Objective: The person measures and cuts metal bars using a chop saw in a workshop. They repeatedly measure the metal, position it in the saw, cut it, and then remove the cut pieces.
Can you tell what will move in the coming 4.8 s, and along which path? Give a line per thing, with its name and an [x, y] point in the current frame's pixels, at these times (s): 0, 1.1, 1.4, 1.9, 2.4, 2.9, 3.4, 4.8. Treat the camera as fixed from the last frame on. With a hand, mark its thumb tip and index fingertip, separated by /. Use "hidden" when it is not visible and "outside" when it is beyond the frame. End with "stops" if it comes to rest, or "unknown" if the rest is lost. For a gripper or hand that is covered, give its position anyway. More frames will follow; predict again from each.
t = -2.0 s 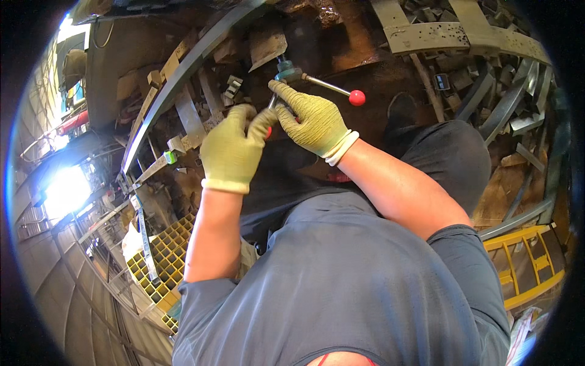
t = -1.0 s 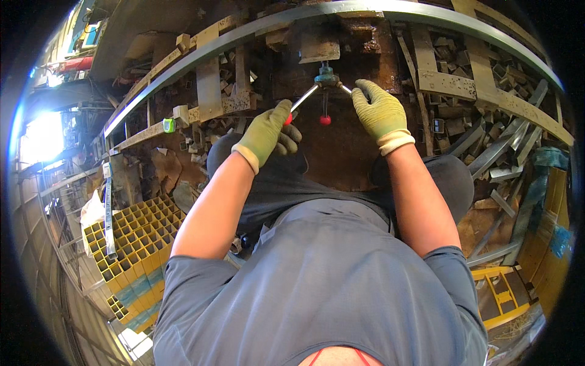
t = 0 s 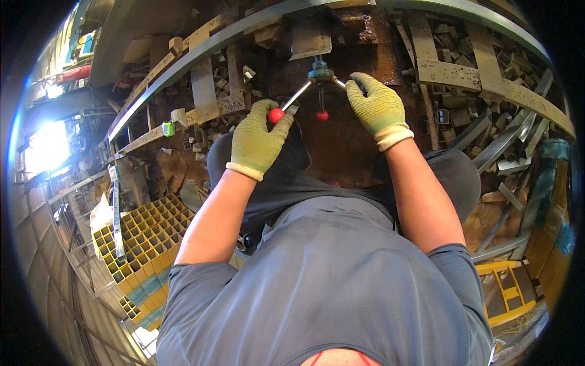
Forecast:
left hand: [290, 110]/[273, 104] [285, 110]/[269, 107] [284, 114]/[270, 112] [287, 111]/[271, 106] [275, 102]/[271, 111] [281, 107]/[284, 123] [283, 111]/[277, 111] [288, 119]/[266, 107]

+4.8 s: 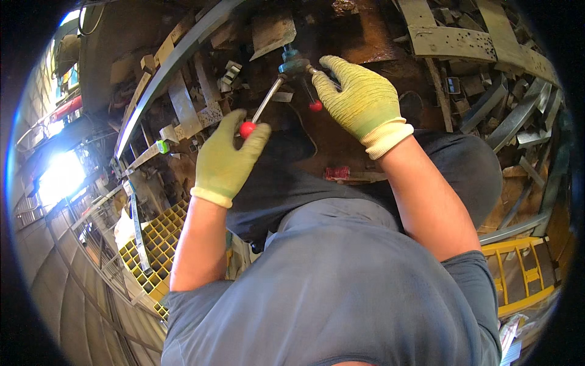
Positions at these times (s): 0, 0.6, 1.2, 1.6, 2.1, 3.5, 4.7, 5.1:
left hand: [265, 126]/[243, 115] [236, 118]/[255, 131] [257, 127]/[246, 124] [241, 123]/[254, 130] [247, 127]/[244, 124] [262, 126]/[245, 112] [266, 123]/[243, 105] [269, 120]/[249, 112]

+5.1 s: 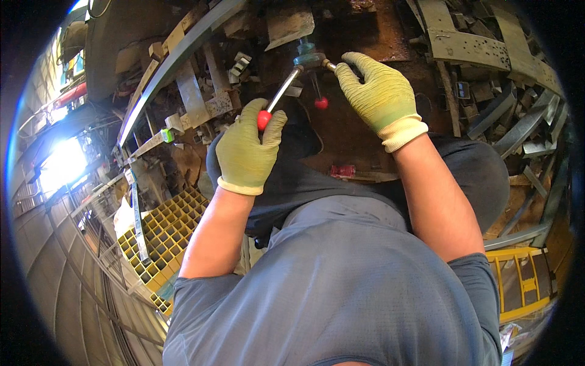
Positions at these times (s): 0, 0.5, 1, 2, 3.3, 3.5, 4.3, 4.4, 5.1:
three-spoke vise handwheel with red knobs: [311, 60] [308, 61] [307, 61] [299, 73] stops
long square metal tube: [171, 62] [171, 62] [171, 62] [171, 62] [151, 76] [143, 99] [150, 118] [160, 107] [199, 71]
left hand: [282, 112]/[261, 104] [284, 101]/[293, 104] [298, 103]/[296, 110] [365, 139]/[364, 125] [165, 47]/[177, 32] [187, 43]/[197, 33] [238, 51]/[292, 50] [303, 100]/[318, 84] [215, 77]/[204, 56]
right hand: [339, 66]/[347, 59] [339, 66]/[347, 59] [336, 68]/[348, 61] [314, 157]/[310, 132] [311, 147]/[314, 130] [293, 161]/[294, 142] [353, 30]/outside [394, 33]/outside [519, 50]/[507, 12]

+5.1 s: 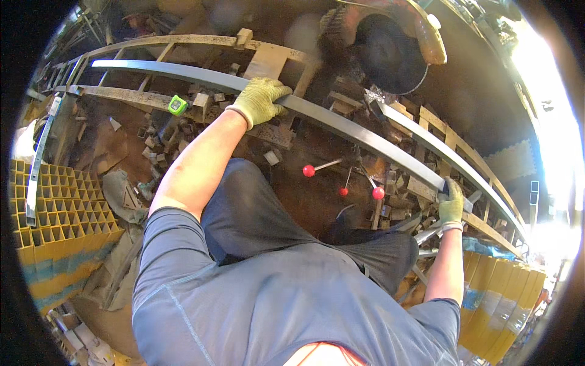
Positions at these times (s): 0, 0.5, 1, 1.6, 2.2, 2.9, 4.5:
long square metal tube: [288, 101] [288, 102] [271, 95] [319, 111] [287, 84] stops
green tape measure: [177, 106] [177, 106] [168, 107] [158, 108] [359, 196] [357, 227] [351, 229]
left hand: [280, 112]/[289, 92] [341, 135]/[339, 119] [180, 98]/[175, 82] [163, 113]/[157, 96] [354, 205]/[362, 175] [347, 228]/[352, 208] [292, 192]/[286, 182]
right hand: [442, 195]/[446, 178] [426, 177]/[435, 161] [434, 176]/[437, 162] [440, 187]/[447, 179] [372, 196]/[368, 179] [361, 224]/[351, 203] [343, 238]/[342, 219]

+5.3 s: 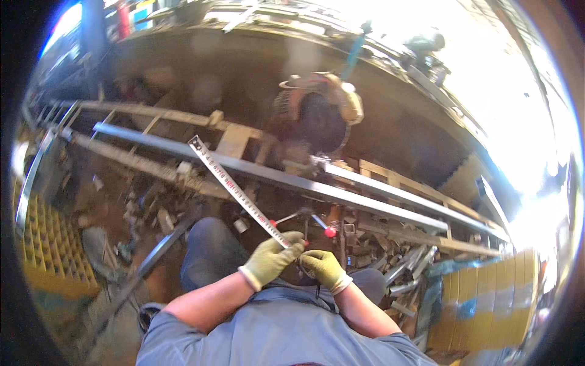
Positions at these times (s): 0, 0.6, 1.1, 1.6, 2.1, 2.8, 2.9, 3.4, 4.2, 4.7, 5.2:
long square metal tube: [279, 178] [279, 178] [279, 178] [279, 178] [279, 178] [279, 178] [279, 178] [279, 178] [279, 178] [241, 176] [260, 190]
green tape measure: [309, 266] [306, 266] [304, 250] [326, 245] [319, 229] [313, 223] [313, 223] [308, 220] [361, 204] [370, 203] [376, 208]
left hand: [295, 240]/[299, 234] [193, 160]/[203, 158] [197, 169]/[203, 169] [151, 143]/[157, 146] [155, 143]/[160, 148] [157, 142]/[161, 147] [156, 143]/[160, 147] [152, 145]/[152, 152] [252, 183]/[264, 164] [251, 176]/[259, 172] [195, 158]/[209, 152]
right hand: [301, 259]/[297, 261] [308, 255]/[306, 259] [303, 242]/[303, 248] [321, 239]/[325, 245] [308, 223]/[317, 233] [302, 216]/[309, 225] [302, 215]/[309, 224] [300, 214]/[310, 223] [356, 201]/[362, 203] [368, 203]/[371, 204] [368, 203]/[374, 203]

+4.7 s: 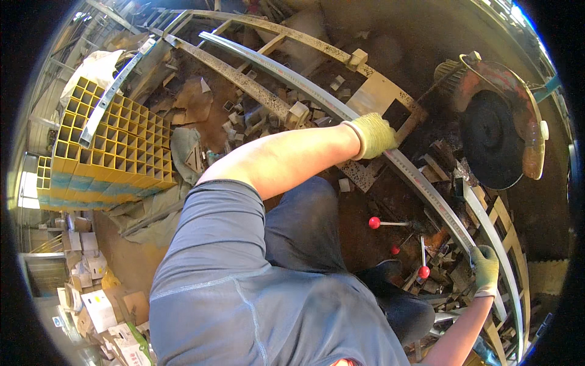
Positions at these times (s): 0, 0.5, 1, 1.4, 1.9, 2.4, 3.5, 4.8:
long square metal tube: [366, 130] [375, 154] [372, 163] [384, 166] [369, 162] [455, 206] [453, 203] [324, 123]
green tape measure: [477, 260] [478, 261] [479, 271] [478, 268] [482, 270] [476, 268] [480, 263] [421, 323]
left hand: [377, 148]/[388, 145] [315, 97]/[335, 95] [289, 89]/[312, 74] [392, 171]/[414, 161] [327, 118]/[352, 108] [439, 236]/[457, 234] [456, 241]/[469, 244] [342, 150]/[354, 147]
right hand: [475, 249]/[476, 250] [476, 252]/[480, 252] [475, 261]/[477, 262] [477, 261]/[478, 263] [479, 263]/[478, 265] [475, 262]/[473, 264] [475, 259]/[473, 263] [430, 300]/[428, 298]

